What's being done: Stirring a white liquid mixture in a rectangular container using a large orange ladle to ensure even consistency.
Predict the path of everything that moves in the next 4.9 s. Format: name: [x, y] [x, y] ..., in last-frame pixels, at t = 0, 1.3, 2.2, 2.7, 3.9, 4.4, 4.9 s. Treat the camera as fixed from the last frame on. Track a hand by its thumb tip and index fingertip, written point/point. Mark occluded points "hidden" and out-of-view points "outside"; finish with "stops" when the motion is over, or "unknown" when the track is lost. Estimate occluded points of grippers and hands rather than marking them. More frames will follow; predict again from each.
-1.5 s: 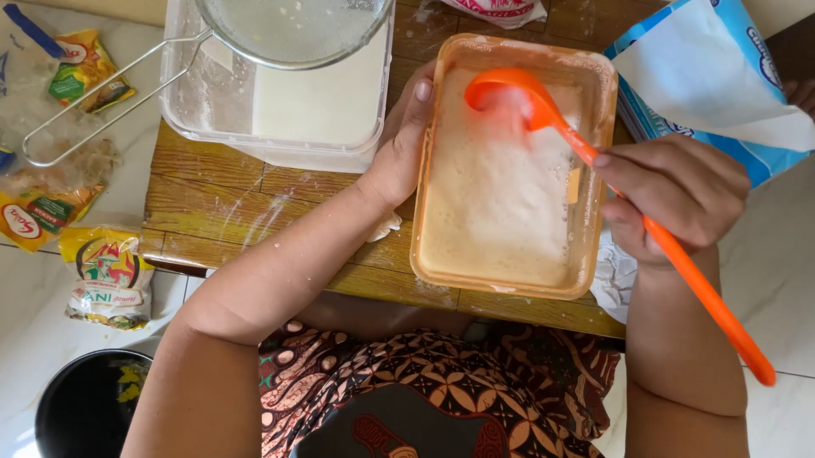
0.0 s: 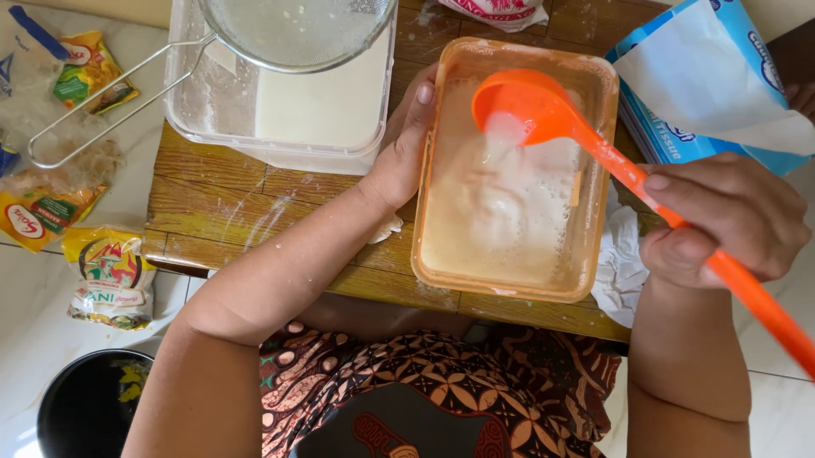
orange plastic ladle: [630, 176] [634, 192] [664, 134] [632, 218] [670, 182] outside [474, 60]
right hand: [684, 247]/[657, 184] [731, 114]/[666, 158] outside/[727, 107] [611, 275]/[618, 211] [813, 87]/[708, 149] outside/[769, 22] [397, 96]/outside

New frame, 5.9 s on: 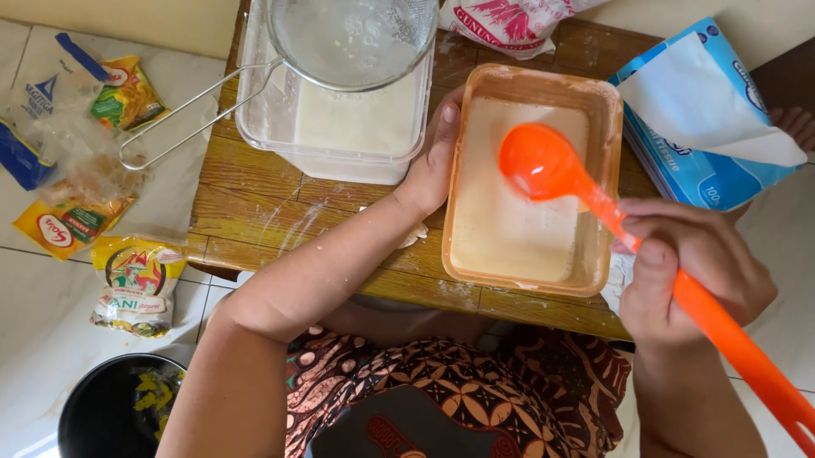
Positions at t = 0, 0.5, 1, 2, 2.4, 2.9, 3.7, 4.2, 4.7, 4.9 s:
orange plastic ladle: [630, 235] [620, 266] [656, 221] [467, 115] [627, 44] [648, 225] [570, 255] [587, 237] [604, 288] [568, 282]
left hand: [448, 109]/[486, 87] [449, 108]/[491, 87] [450, 108]/[492, 89] [460, 123]/[479, 113] [453, 107]/[496, 88] [447, 111]/[486, 87] stops
right hand: [655, 241]/[627, 222] [663, 245]/[617, 255] [787, 188]/[709, 216] [417, 130]/[450, 79] [758, 98]/[699, 62] [668, 270]/[656, 223] [533, 250]/[544, 247] [561, 241]/[557, 226] [582, 278]/[568, 275] [534, 282]/[535, 275]

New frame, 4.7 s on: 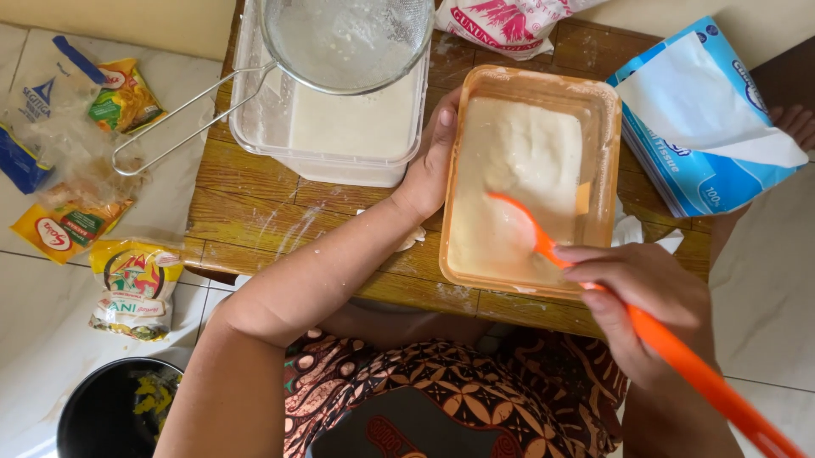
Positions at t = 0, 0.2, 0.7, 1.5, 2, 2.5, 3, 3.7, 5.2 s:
orange plastic ladle: [605, 293] [568, 286] [568, 228] [615, 309] [564, 282] [566, 216] [649, 244] [632, 236] [607, 245]
right hand: [583, 283]/[569, 279] [535, 286]/[535, 279] [550, 238]/[525, 222] [585, 296]/[562, 289] [539, 269]/[525, 264] [544, 205]/[533, 202] [643, 243]/[622, 230] [628, 245]/[635, 241] [638, 290]/[616, 283]

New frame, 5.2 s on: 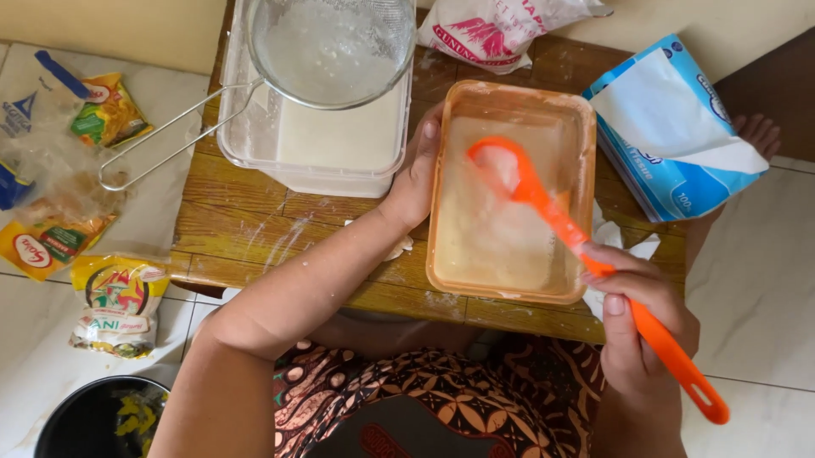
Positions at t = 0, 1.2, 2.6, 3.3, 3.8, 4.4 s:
orange plastic ladle: [586, 252] [608, 231] [659, 247] [634, 159] [601, 199] [653, 260]
left hand: [428, 127]/[469, 102] [394, 260]/[397, 237] [396, 263]/[384, 256] stops
right hand: [616, 294]/[596, 288] [635, 288]/[615, 266] [711, 284]/[699, 262] [648, 137]/[625, 145] [632, 207]/[606, 195] [719, 253]/[681, 248]

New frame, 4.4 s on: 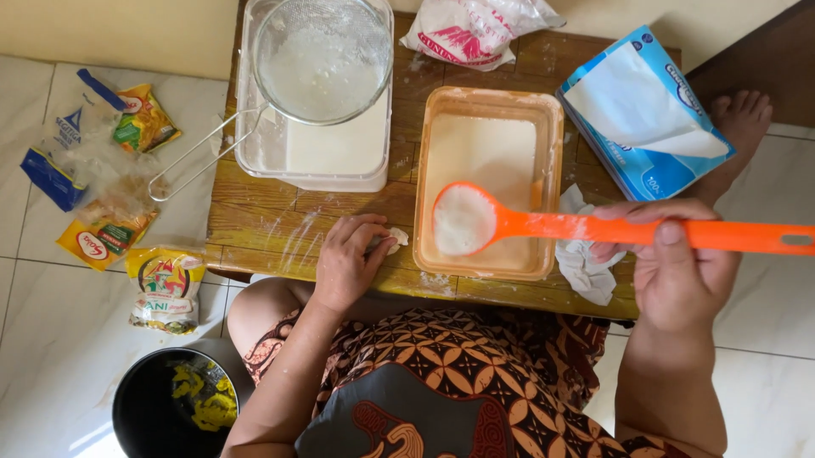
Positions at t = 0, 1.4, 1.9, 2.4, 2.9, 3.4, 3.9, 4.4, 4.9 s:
orange plastic ladle: [611, 230] [397, 111] [615, 190] [572, 257] [517, 252] [547, 213] [558, 292] [527, 249] [522, 220]
right hand: [665, 222]/[636, 219] [420, 174]/[401, 166] [688, 266]/[668, 230] [591, 291]/[577, 274] [521, 285]/[506, 279] [551, 252]/[536, 240] [576, 314]/[557, 313] [535, 276]/[521, 274] [519, 261]/[505, 256]

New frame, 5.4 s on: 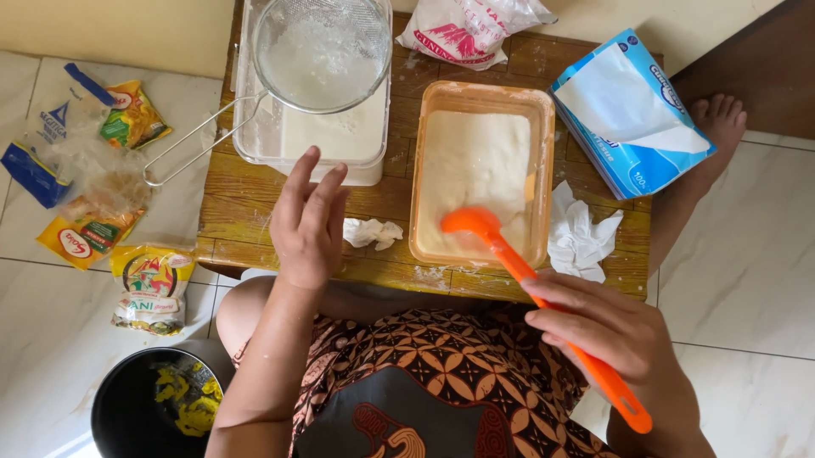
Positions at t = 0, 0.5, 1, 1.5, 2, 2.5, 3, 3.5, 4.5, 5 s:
orange plastic ladle: [535, 290] [518, 253] [528, 191] [554, 278] [518, 247] [505, 206] [534, 285] [541, 255] [541, 273] [575, 244]
clear plastic container: [312, 83] [315, 85] [319, 115] [316, 130] stops
metal mesh sieve: [320, 50] [321, 47] [326, 84] [325, 104] stops
small crumpled tissue: [372, 233] [372, 233] [372, 233] [372, 233] [372, 233] [385, 237] [385, 237] [382, 248] [506, 279] [410, 263]
left hand: [341, 186]/[336, 163] [332, 161]/[333, 153] [334, 200]/[337, 194] [323, 221]/[327, 210] [335, 225]/[336, 208] [387, 251]/[386, 236] [380, 249]/[377, 229] [381, 261]/[374, 252] [484, 284]/[504, 274] [398, 268]/[406, 255]
right hand: [539, 324]/[530, 314] [530, 286]/[514, 278] [533, 227]/[520, 217] [558, 307]/[546, 296] [532, 278]/[512, 273] [514, 242]/[499, 235] [537, 320]/[524, 302] [545, 282]/[531, 272] [538, 310]/[528, 290] [588, 238]/[570, 234]

